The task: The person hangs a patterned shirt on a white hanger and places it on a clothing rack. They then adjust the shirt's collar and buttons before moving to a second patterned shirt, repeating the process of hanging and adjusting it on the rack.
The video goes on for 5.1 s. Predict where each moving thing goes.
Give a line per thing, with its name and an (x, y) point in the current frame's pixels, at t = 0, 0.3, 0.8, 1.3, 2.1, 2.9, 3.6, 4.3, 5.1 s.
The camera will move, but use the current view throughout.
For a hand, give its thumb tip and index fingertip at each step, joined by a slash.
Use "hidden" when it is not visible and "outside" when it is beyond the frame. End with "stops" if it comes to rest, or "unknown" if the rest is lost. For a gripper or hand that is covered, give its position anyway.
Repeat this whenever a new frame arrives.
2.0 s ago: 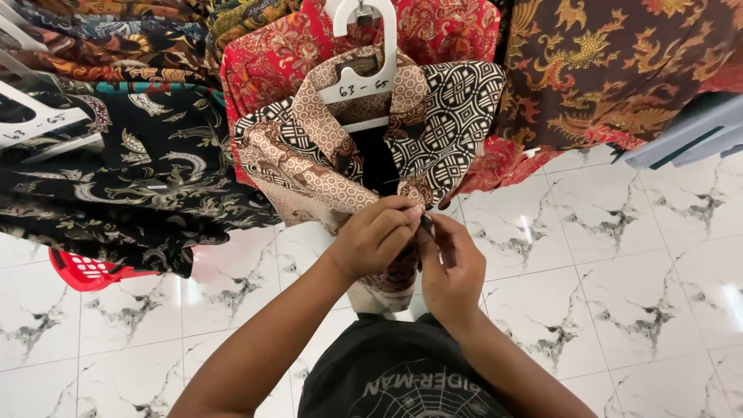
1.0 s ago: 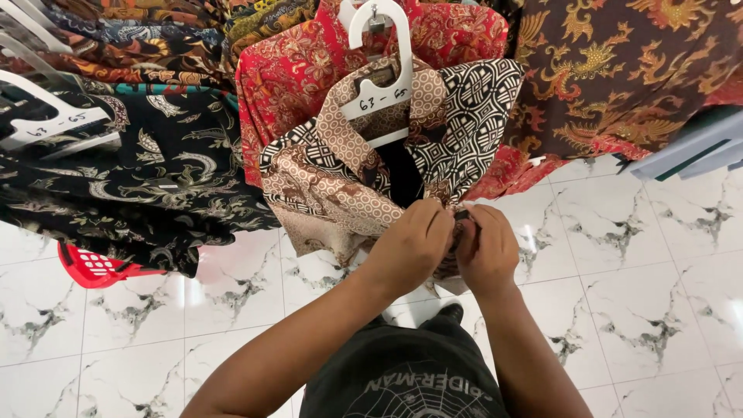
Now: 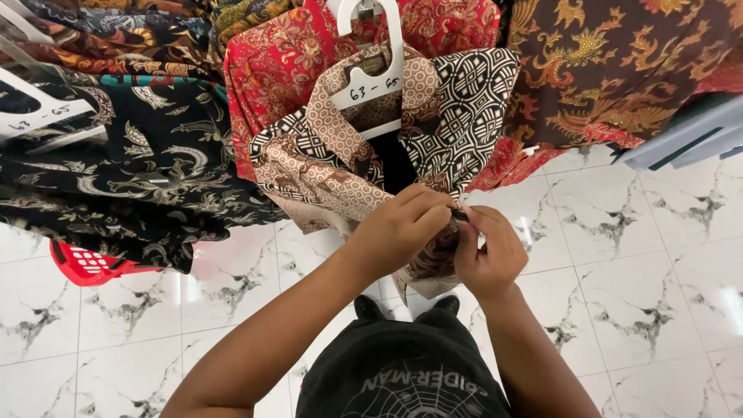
beige and black batik shirt on a white hanger: (388, 165) (388, 167) (382, 168) (372, 165) (381, 166) (372, 170) (363, 156) (367, 162) (377, 151)
left hand: (451, 213)/(442, 221) (451, 220)/(441, 227) (434, 225)/(430, 228) (423, 218)/(412, 227) (439, 221)/(431, 227) (423, 225)/(418, 226) (365, 211)/(359, 210) (350, 194)/(347, 199) (381, 204)/(383, 197)
right hand: (463, 220)/(467, 211) (461, 222)/(463, 216) (450, 224)/(449, 219) (433, 230)/(434, 217) (449, 215)/(453, 219) (430, 225)/(428, 220) (399, 223)/(413, 204) (415, 227)/(422, 228) (424, 220)/(437, 213)

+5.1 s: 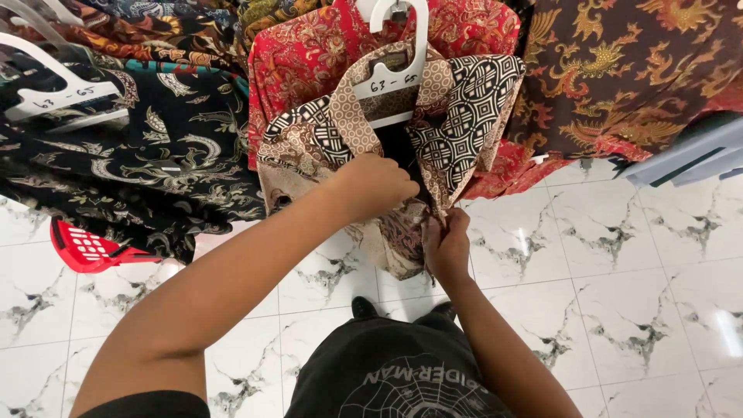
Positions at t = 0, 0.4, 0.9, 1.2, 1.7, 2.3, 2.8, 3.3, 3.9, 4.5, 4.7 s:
beige and black batik shirt on a white hanger: (392, 149) (382, 145) (380, 146) (383, 150) (383, 149) (394, 157) (392, 155) (388, 156) (400, 165) stops
left hand: (394, 201)/(396, 194) (387, 205)/(390, 206) (378, 186)/(382, 183) (386, 196)/(393, 192) (396, 214)/(403, 204) (395, 204)/(398, 190) (409, 215)/(408, 204) (400, 208)/(409, 190) (418, 175)/(427, 170) (429, 165)/(429, 144) (431, 163)/(432, 143)
right hand: (434, 220)/(446, 214) (414, 180)/(420, 168) (419, 210)/(418, 189) (428, 192)/(428, 187) (431, 174)/(435, 168) (457, 182)/(459, 184) (462, 185)/(466, 178) (447, 178)/(447, 178) (453, 189)/(455, 188) (448, 186)/(447, 185) (447, 186)/(449, 181)

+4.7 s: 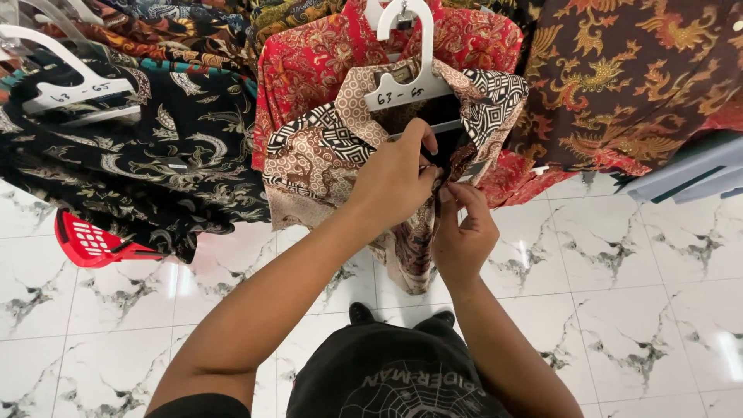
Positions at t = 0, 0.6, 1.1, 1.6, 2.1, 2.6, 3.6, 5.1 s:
left hand: (429, 167)/(431, 147) (435, 167)/(433, 150) (434, 164)/(435, 152) (450, 164)/(472, 163) (444, 166)/(446, 157) (442, 154)/(440, 161) (441, 170)/(425, 172) (416, 174)/(408, 183)
right hand: (444, 190)/(446, 185) (436, 183)/(446, 183) (436, 178)/(445, 178) (437, 169)/(450, 169) (440, 177)/(446, 170) (452, 173)/(457, 163) (453, 174)/(451, 168) (423, 182)/(423, 183)

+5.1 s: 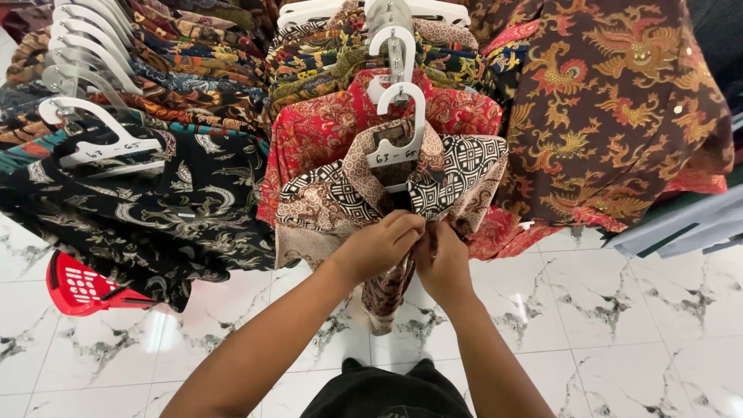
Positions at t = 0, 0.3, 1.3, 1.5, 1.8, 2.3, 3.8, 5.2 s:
beige and black batik shirt on a white hanger: (390, 211) (390, 210) (385, 197) (386, 194) (389, 198) (398, 206) stops
left hand: (416, 229)/(409, 237) (408, 214)/(407, 210) (375, 211)/(375, 189) (375, 204)/(380, 195) (396, 200)/(397, 194) (415, 186)/(407, 191) (427, 184)/(419, 184) (424, 181)/(426, 186)
right hand: (422, 236)/(423, 237) (424, 240)/(427, 241) (402, 176)/(406, 183) (417, 185)/(421, 189) (431, 196)/(436, 197) (430, 203)/(431, 204) (436, 188)/(437, 186) (436, 191)/(439, 193)

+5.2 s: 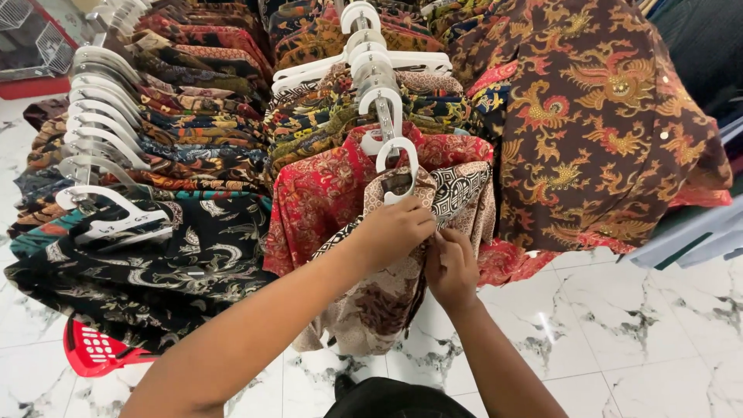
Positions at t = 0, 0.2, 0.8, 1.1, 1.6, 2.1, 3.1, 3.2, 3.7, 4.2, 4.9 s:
beige and black batik shirt on a white hanger: (395, 253) (397, 255) (395, 259) (396, 259) (398, 248) (397, 237) (379, 241) stops
left hand: (421, 225)/(424, 230) (424, 225)/(425, 230) (430, 229)/(430, 229) (432, 231)/(428, 231) (427, 224)/(432, 223) (422, 229)/(426, 229) (379, 231)/(378, 195) (369, 217)/(356, 172) (345, 195)/(337, 194) (310, 216)/(306, 208) (257, 244)/(264, 248)
right hand: (433, 235)/(436, 237) (436, 236)/(441, 230) (438, 238)/(441, 231) (440, 237)/(441, 229) (439, 238)/(443, 239) (437, 241)/(436, 240) (440, 204)/(445, 193) (432, 191)/(438, 168) (438, 185)/(437, 183) (479, 184)/(473, 186) (512, 199)/(500, 190)

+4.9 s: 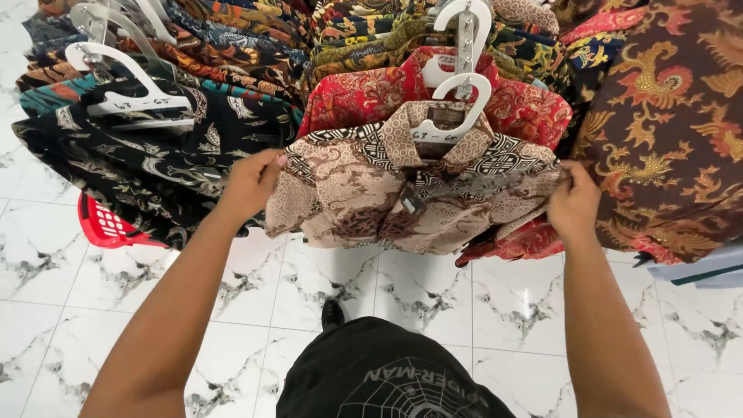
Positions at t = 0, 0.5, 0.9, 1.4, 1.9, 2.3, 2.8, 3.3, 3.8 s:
beige and black batik shirt on a white hanger: (416, 188) (411, 198) (408, 199) (406, 205) (407, 222) (418, 220) (425, 225) (406, 234) (396, 272)
left hand: (281, 162)/(288, 168) (285, 200)/(269, 195) (252, 209)/(261, 214) (256, 238)/(260, 239) (304, 263)/(291, 264) (337, 282)/(330, 281) (322, 293)/(320, 309) (300, 341)/(302, 349) (260, 341)/(261, 354)
right hand: (569, 179)/(558, 167) (531, 191)/(538, 194) (521, 232)/(528, 230) (515, 264)/(521, 265) (483, 287)/(488, 279) (510, 283)/(509, 282) (530, 294)/(527, 291) (477, 336)/(480, 348) (497, 361)/(492, 371)

